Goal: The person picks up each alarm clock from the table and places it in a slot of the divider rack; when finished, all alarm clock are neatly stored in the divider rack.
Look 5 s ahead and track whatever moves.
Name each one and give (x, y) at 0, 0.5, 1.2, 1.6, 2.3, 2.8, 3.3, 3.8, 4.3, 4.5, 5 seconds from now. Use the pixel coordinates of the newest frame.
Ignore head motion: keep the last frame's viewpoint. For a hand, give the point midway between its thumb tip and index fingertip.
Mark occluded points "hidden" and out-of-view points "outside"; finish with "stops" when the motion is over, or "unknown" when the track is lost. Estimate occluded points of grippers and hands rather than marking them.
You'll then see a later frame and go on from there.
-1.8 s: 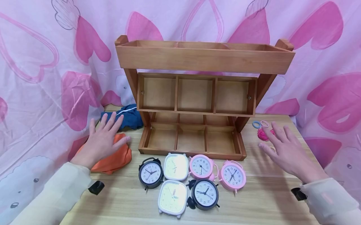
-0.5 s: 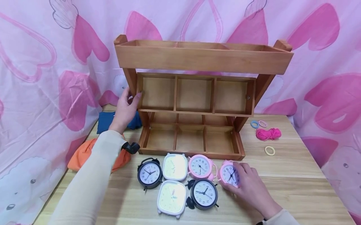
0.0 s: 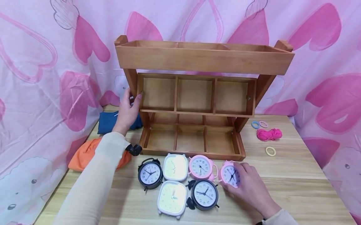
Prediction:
pink round alarm clock: (231, 175) (237, 154) (222, 139) stops
black twin-bell alarm clock: (205, 194) (205, 194) (205, 194) (205, 194) (205, 194) (205, 194) (205, 194) (204, 194) (204, 194) (204, 194) (212, 193)
right hand: (229, 175) (240, 154) (224, 139) (221, 142) (224, 141) (226, 154) (210, 173) (205, 196) (203, 196) (203, 196) (212, 196)

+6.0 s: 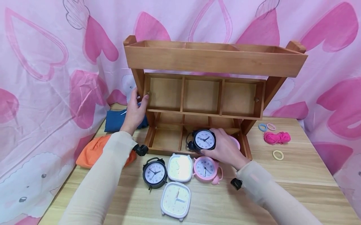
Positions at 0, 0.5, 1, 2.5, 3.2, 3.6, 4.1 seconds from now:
right hand: (206, 141) (200, 138) (199, 140) (211, 169) (209, 171) (208, 172) (211, 174)

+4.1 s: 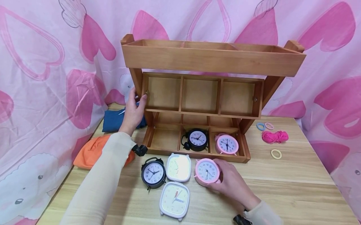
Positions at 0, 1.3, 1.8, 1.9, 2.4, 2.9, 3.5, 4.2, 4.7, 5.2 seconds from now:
pink round alarm clock: (207, 171) (168, 131) (159, 133) (160, 134) (161, 137) stops
right hand: (210, 173) (169, 134) (160, 134) (160, 134) (164, 137) (166, 137) (182, 152) (180, 167) (179, 172) (177, 172)

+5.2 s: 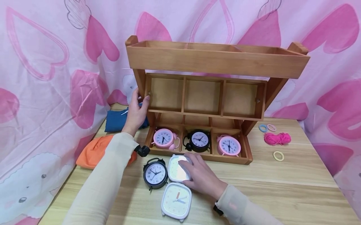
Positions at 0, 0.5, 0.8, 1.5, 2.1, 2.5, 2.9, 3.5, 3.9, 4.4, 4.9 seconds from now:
white square alarm clock: (180, 169) (180, 170) (186, 170) (219, 151) (245, 108) (249, 98) (242, 101) stops
right hand: (180, 173) (179, 174) (184, 174) (221, 156) (247, 112) (250, 101) (242, 103) (242, 104) (243, 108) (229, 131) (187, 180)

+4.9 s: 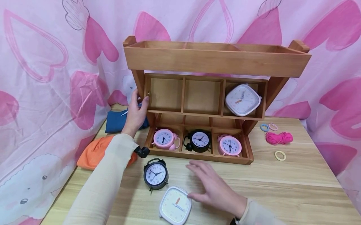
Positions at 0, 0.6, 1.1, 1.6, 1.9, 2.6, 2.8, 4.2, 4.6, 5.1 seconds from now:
white square alarm clock: (175, 206) (175, 206) (176, 205) (184, 187) (193, 169) (205, 118) (205, 103) (202, 98) stops
right hand: (187, 181) (170, 208) (170, 208) (182, 189) (192, 171) (205, 120) (204, 104) (198, 101) (191, 121) (174, 160)

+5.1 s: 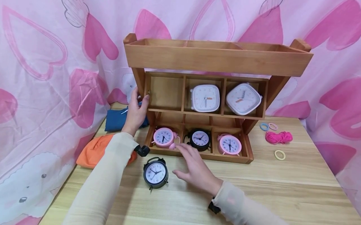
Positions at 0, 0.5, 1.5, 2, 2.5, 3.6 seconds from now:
black twin-bell alarm clock: (156, 173) (156, 173) (157, 173) (173, 154) (169, 124) (160, 95)
right hand: (174, 159) (157, 175) (154, 175) (169, 157) (166, 127) (157, 96)

